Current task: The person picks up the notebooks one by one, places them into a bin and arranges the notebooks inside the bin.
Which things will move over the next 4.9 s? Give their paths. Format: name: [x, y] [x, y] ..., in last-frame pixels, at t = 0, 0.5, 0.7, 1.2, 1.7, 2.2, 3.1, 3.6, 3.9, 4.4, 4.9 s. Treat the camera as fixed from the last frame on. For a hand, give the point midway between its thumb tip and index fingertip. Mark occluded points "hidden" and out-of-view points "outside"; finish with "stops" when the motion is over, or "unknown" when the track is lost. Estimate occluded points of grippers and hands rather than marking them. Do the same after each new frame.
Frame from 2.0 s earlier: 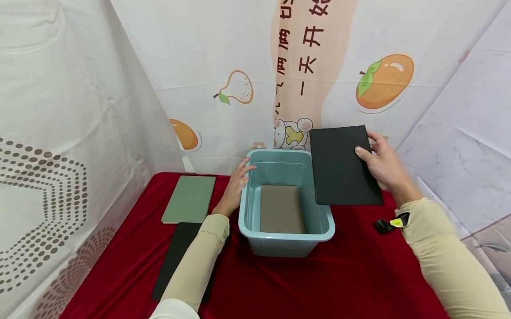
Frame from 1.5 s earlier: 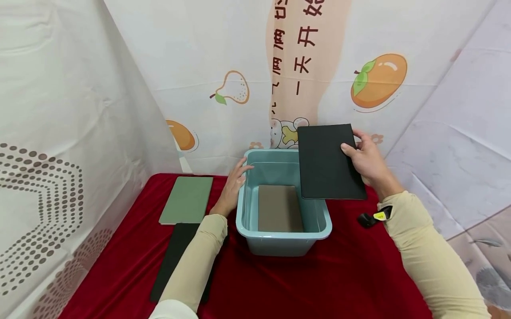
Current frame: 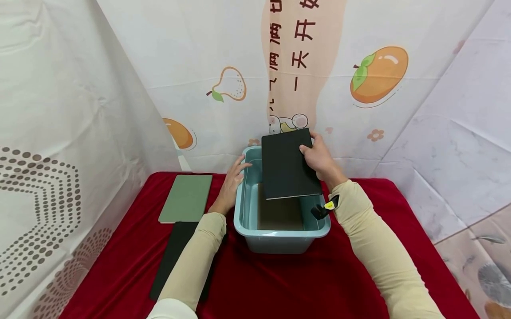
black notebook: [289, 163] [287, 166] [288, 166] [281, 172] [279, 178] [279, 183] [276, 190] [274, 194] [277, 196] stops
right hand: [304, 138] [302, 141] [302, 142] [297, 150] [300, 149] [295, 154] [288, 161] [285, 164] [289, 167] stops

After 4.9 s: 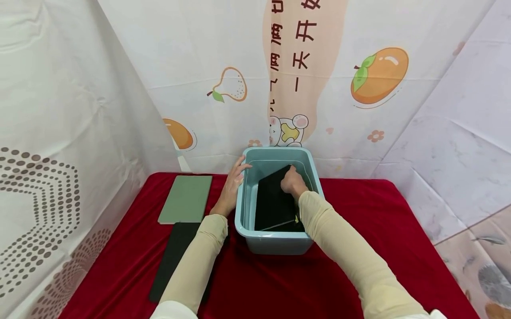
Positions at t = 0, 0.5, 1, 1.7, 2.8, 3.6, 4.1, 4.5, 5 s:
right hand: [288, 171] [291, 176] [292, 178] [292, 180] [282, 174] [272, 160] [277, 149] unknown

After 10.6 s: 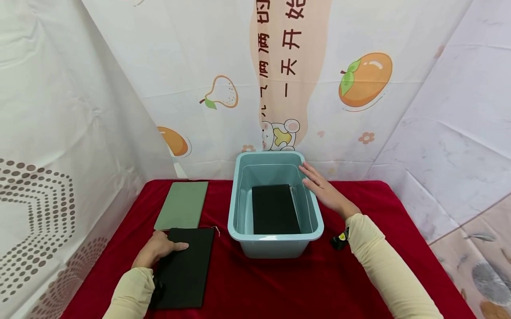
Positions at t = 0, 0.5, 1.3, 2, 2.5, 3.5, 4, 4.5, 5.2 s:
black notebook with ribbon: [182, 266] [182, 265] [183, 265] [183, 264] [184, 263] [181, 247] [178, 237] [177, 224] [182, 205]
left hand: [168, 240] [170, 241] [170, 237] [168, 237] [169, 237] [164, 220] [158, 210] [156, 197] [159, 178]

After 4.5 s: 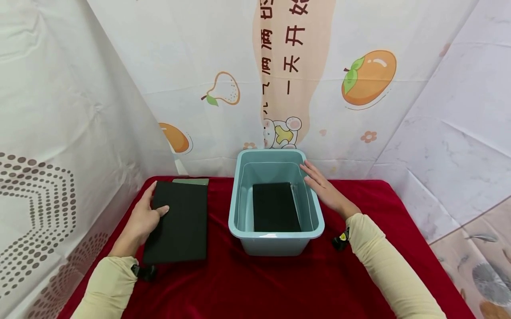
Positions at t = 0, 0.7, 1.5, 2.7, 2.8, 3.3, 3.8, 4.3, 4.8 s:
black notebook with ribbon: [177, 221] [183, 202] [190, 187] [219, 170] [221, 170] [233, 171] [246, 169] [254, 168] [260, 169]
left hand: [157, 194] [160, 175] [166, 160] [194, 148] [196, 148] [208, 150] [221, 147] [230, 146] [236, 147]

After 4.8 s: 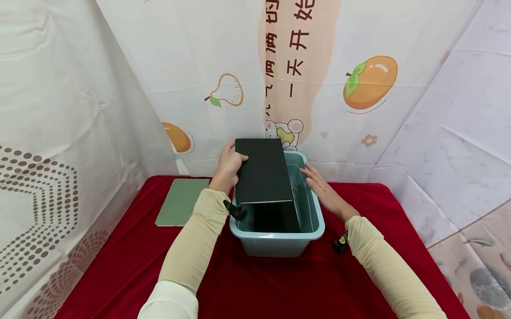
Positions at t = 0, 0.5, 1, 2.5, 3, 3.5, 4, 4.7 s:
black notebook with ribbon: [262, 170] [265, 171] [271, 174] [277, 185] [277, 190] [275, 193] [274, 195] [277, 199]
left hand: [239, 147] [243, 149] [250, 152] [255, 157] [255, 162] [256, 165] [257, 167] [261, 171]

